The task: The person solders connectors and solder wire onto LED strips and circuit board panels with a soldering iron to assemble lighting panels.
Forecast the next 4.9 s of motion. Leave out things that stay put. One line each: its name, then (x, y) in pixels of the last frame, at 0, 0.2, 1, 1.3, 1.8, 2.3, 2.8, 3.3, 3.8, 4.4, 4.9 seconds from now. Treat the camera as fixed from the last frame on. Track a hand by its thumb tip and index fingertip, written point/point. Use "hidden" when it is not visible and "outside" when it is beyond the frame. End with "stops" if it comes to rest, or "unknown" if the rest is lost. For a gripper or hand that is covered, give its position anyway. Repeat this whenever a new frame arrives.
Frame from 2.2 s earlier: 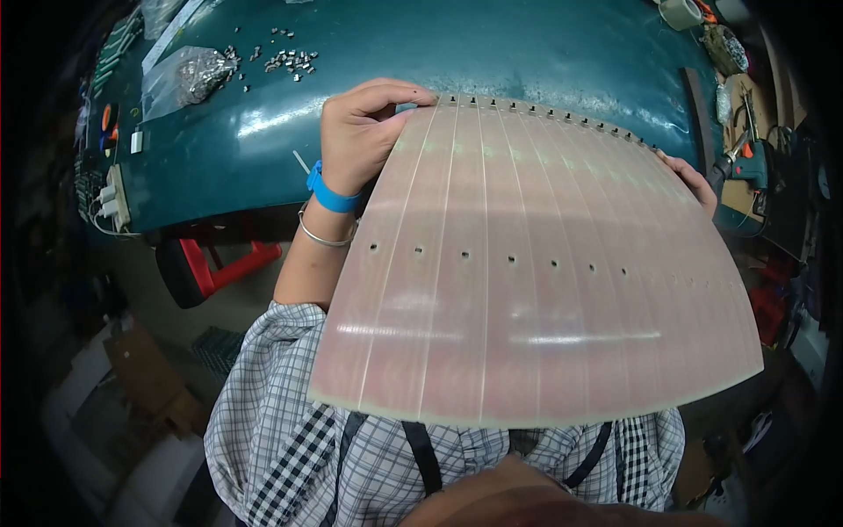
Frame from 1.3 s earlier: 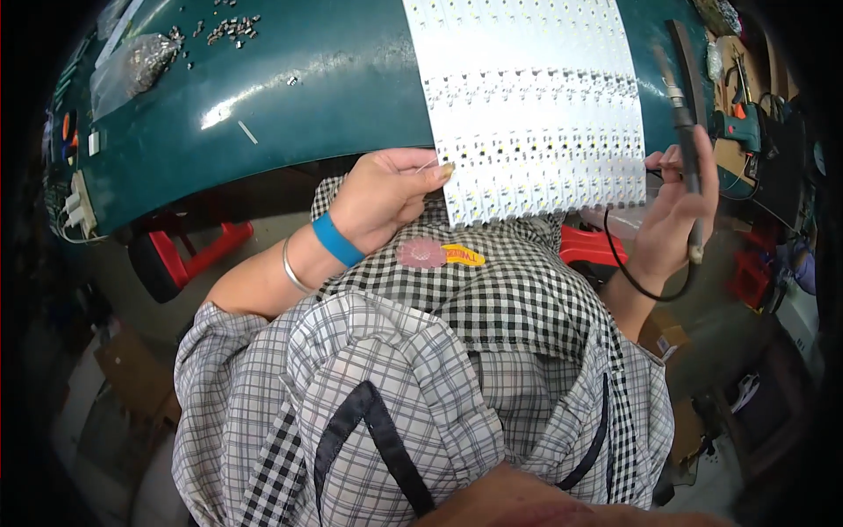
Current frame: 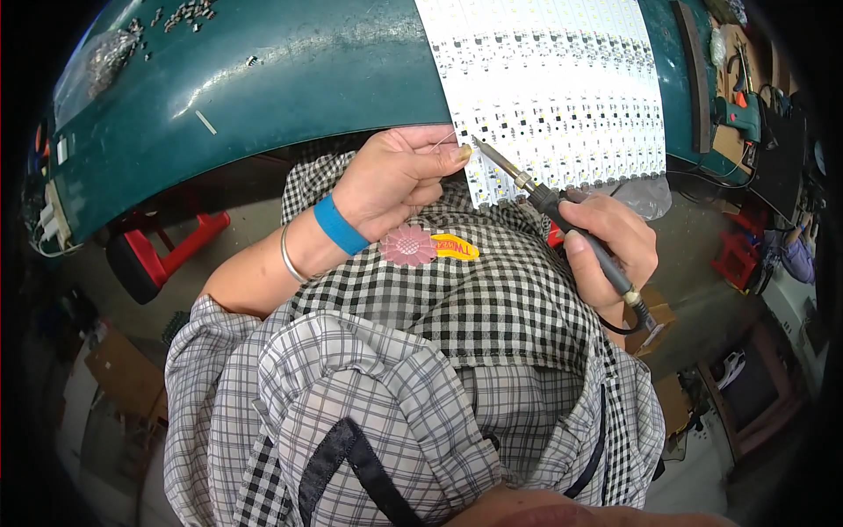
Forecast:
LED circuit panel, white front and tan back: (547, 55) (545, 55) (544, 53) (548, 51) outside (527, 11) stops
soldering iron: (560, 217) (558, 217) (665, 174) (634, 193) (610, 155) (584, 125) (563, 124) (554, 110) (596, 102) (724, 123) (737, 63)
thin solder wire: (444, 140) (442, 139) (443, 140) (449, 136) (356, 68) (386, 37) (421, 83) (419, 72) (409, 70) hidden hidden
left hand: (464, 153)/(479, 139) (463, 152)/(478, 137) (462, 154)/(478, 141) (467, 150)/(482, 139) (380, 77)/(396, 56) (380, 37)/(385, 26) (407, 86)/(402, 79) (409, 77)/(404, 70) (401, 76)/(391, 74) (387, 89)/(396, 49) (386, 93)/(373, 92)
right hand: (571, 232)/(568, 203) (566, 239)/(564, 206) (685, 226)/(688, 182) (646, 244)/(665, 190) (628, 198)/(641, 146) (618, 151)/(618, 113) (587, 146)/(586, 105) (577, 131)/(575, 93) (630, 128)/(626, 88) (735, 146)/(744, 127) (736, 39)/(751, 41)

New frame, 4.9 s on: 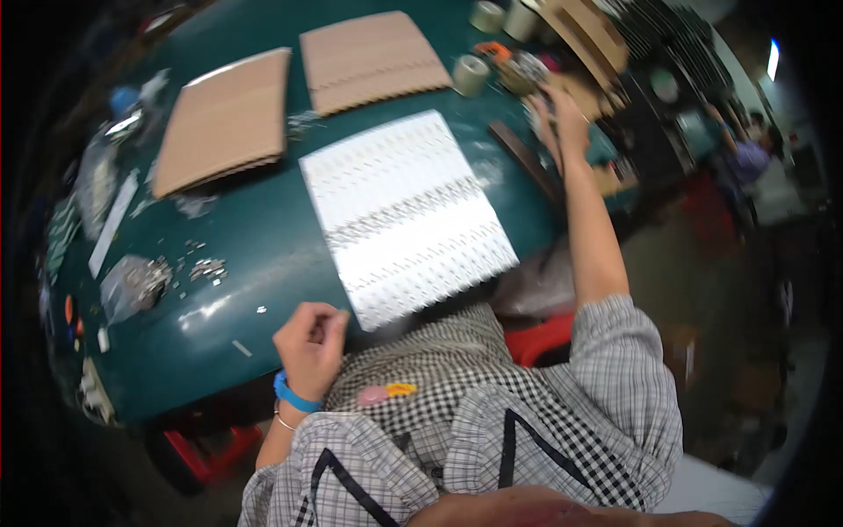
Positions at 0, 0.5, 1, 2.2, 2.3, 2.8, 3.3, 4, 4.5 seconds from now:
LED circuit panel, white front and tan back: (406, 215) (398, 214) (325, 214) (430, 254) (433, 251) (444, 246) (438, 250) (447, 257) (448, 261)
soldering iron: (551, 116) (499, 220) (437, 281) (551, 187) (552, 182) (557, 180) (556, 181) (550, 181) (546, 183)
left hand: (343, 313)/(336, 315) (387, 334)/(382, 321) (289, 273)/(282, 279) (317, 296)/(300, 278) (316, 290)/(303, 281) (321, 281)/(310, 277) (309, 281)/(300, 276) (298, 291)/(283, 276) (284, 293)/(276, 284)
right hand: (537, 98)/(546, 84) (489, 222)/(487, 210) (422, 292)/(423, 284) (521, 239)/(533, 206) (518, 234)/(532, 203) (524, 222)/(538, 192) (521, 219)/(533, 193) (507, 228)/(521, 200) (509, 226)/(512, 205)

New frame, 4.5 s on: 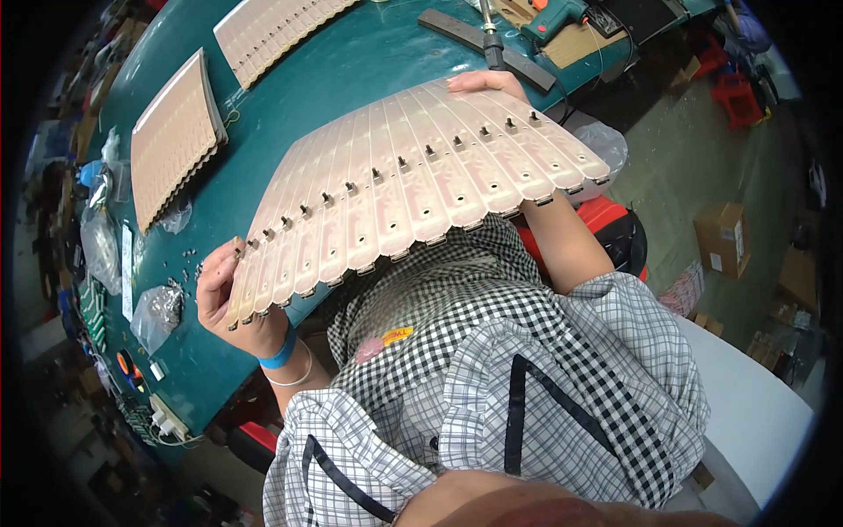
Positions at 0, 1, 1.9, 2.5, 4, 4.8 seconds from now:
LED circuit panel, white front and tan back: (395, 171) (340, 149) (269, 11) (262, 20) stops
tan-backed LED circuit panel: (171, 136) (171, 136) (171, 136) (171, 136) (173, 138) (139, 145)
soldering iron: (493, 50) (496, 41) (471, 80) (466, 79) (481, 72) (481, 72)
thin solder wire: hidden hidden (255, 140) (283, 162) hidden hidden
left hand: (247, 265)/(235, 260) (271, 301)/(283, 269) (235, 79)/(229, 81) (238, 82)/(231, 86) (164, 209)/(155, 214) (131, 241)/(125, 234)
right hand: (466, 111)/(462, 87) (457, 66)/(460, 35) (445, 105)/(450, 87) (460, 98)/(449, 84) (214, 131)/(234, 116) (193, 116)/(193, 99)

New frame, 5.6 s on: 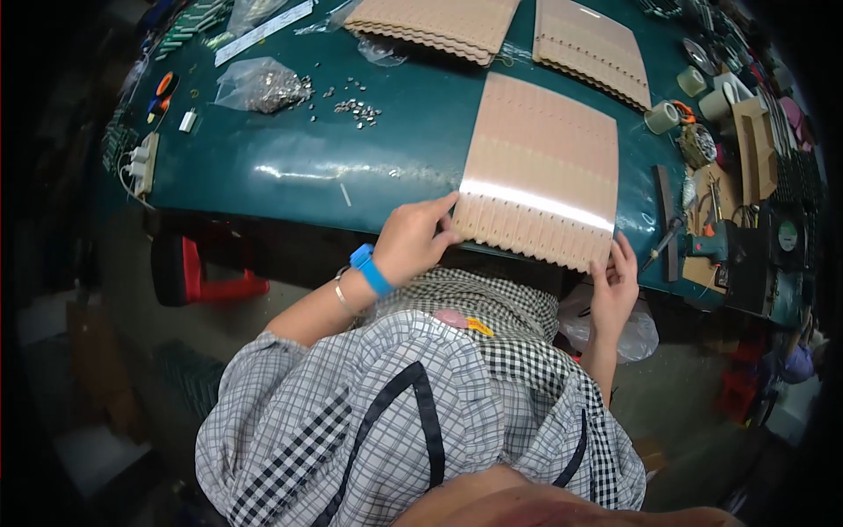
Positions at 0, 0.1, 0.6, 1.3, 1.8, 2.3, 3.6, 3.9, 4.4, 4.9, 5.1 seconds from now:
small metal connector: (394, 173) (394, 173) (394, 173) (394, 173) (394, 173) (394, 173) (604, 246) (608, 232) (604, 228) (607, 216) (605, 215)
small metal connector: hidden hidden hidden hidden hidden hidden hidden hidden hidden (475, 197) (495, 218)
left hand: (456, 235)/(461, 193) (464, 225)/(466, 192) (440, 220)/(442, 199) (429, 207)/(429, 186) (418, 219)/(419, 204) (368, 177)/(364, 165) (416, 126)/(422, 123) (348, 74)/(343, 66) (358, 102)/(357, 96) (456, 198)/(463, 193) (476, 220)/(482, 216)
right hand: (597, 265)/(613, 237) (602, 251)/(622, 227) (754, 211)/(747, 167) unknown

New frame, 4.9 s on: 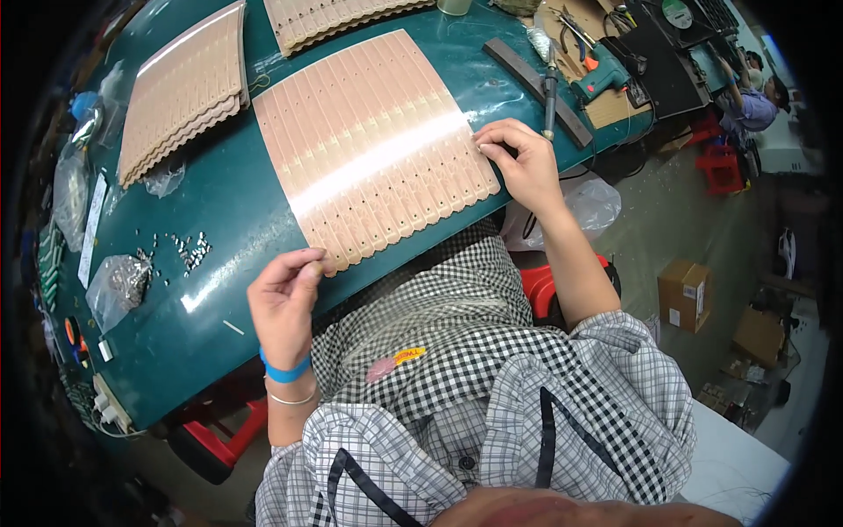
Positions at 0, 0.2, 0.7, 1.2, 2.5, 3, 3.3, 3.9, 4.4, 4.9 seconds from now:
small metal connector: (323, 260) (355, 263) (366, 263) (371, 255) (464, 142) (454, 153) (464, 154) stops
small metal connector: hidden hidden hidden hidden hidden (171, 230) (291, 237) (423, 260) (450, 150) (450, 152)
left hand: (316, 263)/(319, 251) (349, 266)/(353, 256) (362, 264)/(366, 256) (369, 258)/(367, 245) (174, 226)/(170, 227) (162, 230)/(165, 224) (277, 238)/(282, 223) (421, 263)/(405, 247) (199, 251)/(186, 244) (206, 250)/(203, 247)
right hand: (487, 146)/(484, 142) (484, 146)/(482, 143) (482, 148)/(482, 144) (475, 167)/(474, 148) (472, 147)/(474, 143) (464, 151)/(468, 145) (476, 149)/(477, 140) (435, 268)/(432, 258) (463, 150)/(463, 145) (463, 152)/(462, 148)

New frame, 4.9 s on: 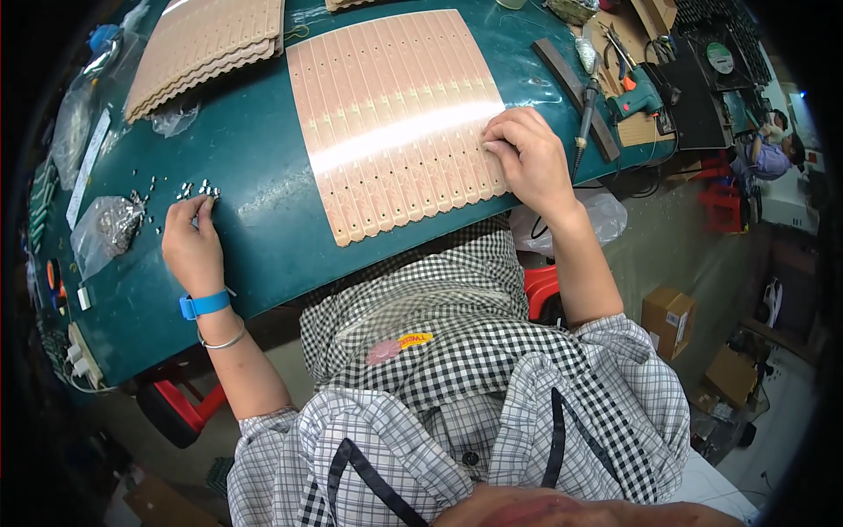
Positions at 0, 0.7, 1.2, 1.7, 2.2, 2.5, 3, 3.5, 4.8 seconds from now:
small metal connector: (212, 198) (367, 182) (412, 190) (467, 142) (472, 141) (466, 142) hidden hidden hidden
small metal connector: hidden hidden hidden hidden hidden (225, 185) (376, 194) (415, 195) (462, 141)
left hand: (206, 201)/(203, 197) (358, 182)/(368, 180) (393, 192)/(410, 187) (214, 193)/(207, 189) (225, 189)/(218, 187) (220, 186)/(217, 186) (370, 199)/(377, 193) (405, 200)/(416, 201) (213, 203)/(206, 200)
right hand: (496, 142)/(497, 137) (443, 171)/(440, 155) (424, 191)/(421, 185) (479, 142)/(481, 138) (485, 143)/(482, 137) (475, 144)/(476, 140) (469, 156)/(462, 144) (422, 201)/(430, 194) (470, 142)/(472, 134)

